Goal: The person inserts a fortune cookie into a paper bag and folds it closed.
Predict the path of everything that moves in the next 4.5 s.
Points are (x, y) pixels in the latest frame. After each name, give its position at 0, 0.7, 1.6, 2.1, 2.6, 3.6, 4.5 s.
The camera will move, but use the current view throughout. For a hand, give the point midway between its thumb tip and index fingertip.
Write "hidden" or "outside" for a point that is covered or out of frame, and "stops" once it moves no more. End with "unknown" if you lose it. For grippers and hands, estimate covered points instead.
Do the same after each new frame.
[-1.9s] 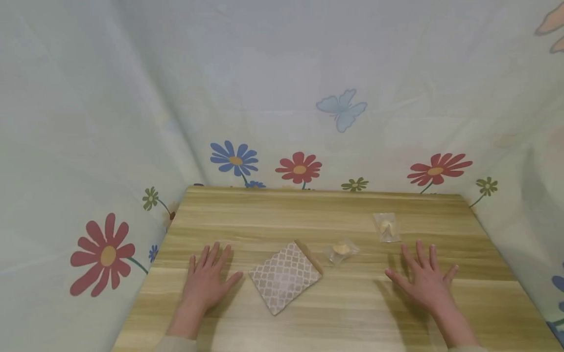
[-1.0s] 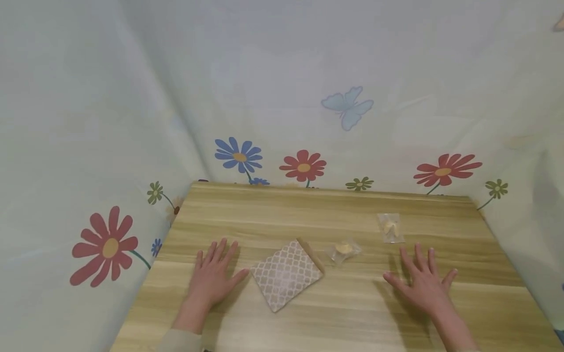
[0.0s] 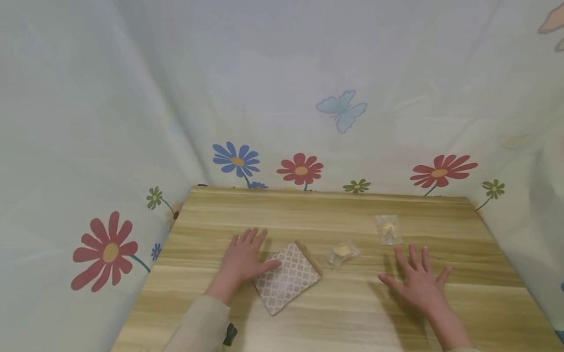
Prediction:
patterned paper bag: (286, 279) (286, 278) (286, 272) (285, 275) (290, 267) stops
left hand: (268, 244) (289, 252) (295, 267) (293, 272) (295, 263) stops
right hand: (380, 259) (378, 258) (377, 258) (376, 258) (370, 256) (354, 243) (340, 241)

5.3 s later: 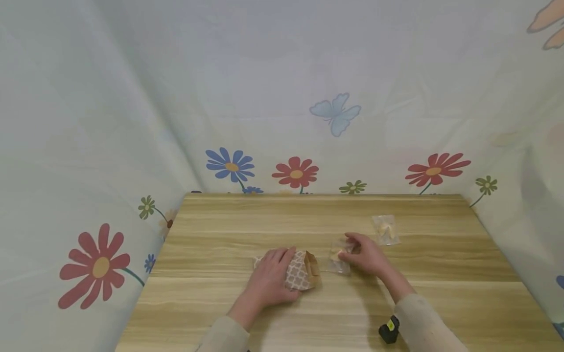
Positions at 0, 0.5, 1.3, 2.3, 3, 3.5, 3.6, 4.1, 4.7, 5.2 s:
patterned paper bag: (287, 270) (288, 270) (289, 269) (288, 269) (286, 268) (289, 264) (290, 263) (291, 263) (295, 265) (297, 263)
wrapped fortune cookie: (339, 256) (338, 257) (336, 255) (325, 259) (323, 256) (332, 242) (330, 244) (320, 260) stops
right hand: (336, 242) (338, 247) (335, 247) (330, 247) (326, 245) (335, 236) (333, 237) (322, 249) stops

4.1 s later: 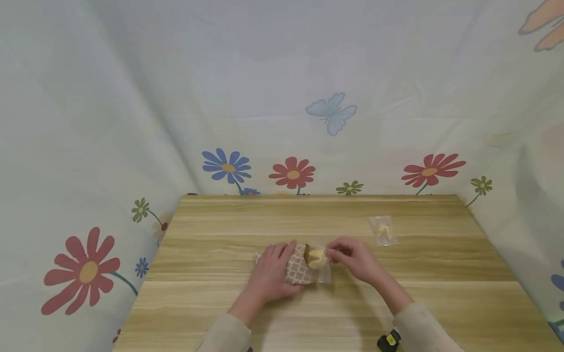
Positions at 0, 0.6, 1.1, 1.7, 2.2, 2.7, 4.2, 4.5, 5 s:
patterned paper bag: (289, 265) (292, 267) (295, 265) (300, 262) (303, 259) (306, 256) (313, 256) stops
left hand: (294, 262) (298, 264) (299, 262) (302, 259) (304, 254) (308, 253) (313, 250) stops
right hand: (320, 250) (318, 252) (319, 251) (315, 246) (326, 243) (324, 251) (337, 244) (360, 230) (385, 221)

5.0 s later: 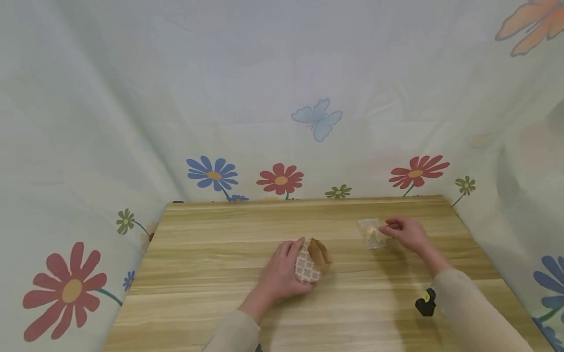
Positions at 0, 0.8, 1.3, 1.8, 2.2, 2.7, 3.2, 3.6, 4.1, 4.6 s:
wrapped fortune cookie: (373, 234) (372, 234) (369, 233) (363, 232) (356, 231) (352, 228) (350, 231) (348, 231) (334, 241) (331, 260)
right hand: (374, 224) (370, 225) (366, 228) (359, 228) (356, 227) (352, 220) (349, 221) (347, 220) (337, 227) (330, 244)

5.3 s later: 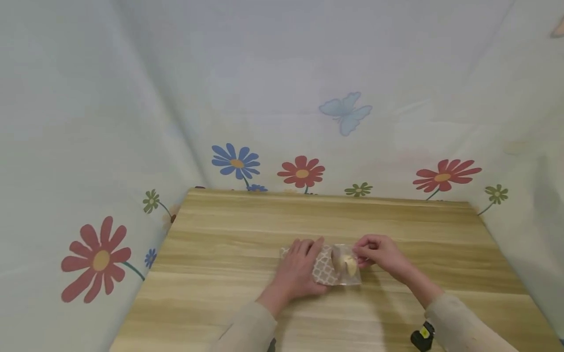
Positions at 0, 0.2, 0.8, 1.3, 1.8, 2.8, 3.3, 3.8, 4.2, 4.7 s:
patterned paper bag: (317, 266) (316, 267) (313, 269) (314, 267) (316, 268) (321, 264) (323, 265) (327, 262) (331, 260) (332, 272)
wrapped fortune cookie: (347, 265) (345, 266) (343, 268) (345, 265) (347, 268) (339, 264) (338, 253) hidden hidden hidden
left hand: (320, 260) (320, 261) (319, 264) (319, 263) (321, 263) (326, 259) (328, 260) (329, 257) (330, 248) (323, 240)

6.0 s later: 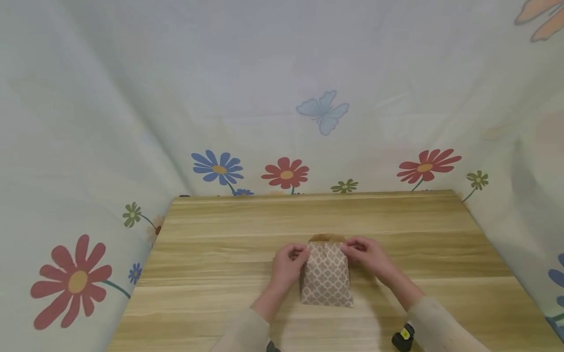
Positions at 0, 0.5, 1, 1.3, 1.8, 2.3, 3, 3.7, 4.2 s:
patterned paper bag: (327, 273) (331, 274) (332, 277) (332, 279) (332, 280) (333, 282) stops
right hand: (335, 246) (339, 246) (340, 248) (341, 249) (341, 249) (342, 250) (346, 244) (323, 250) (322, 253)

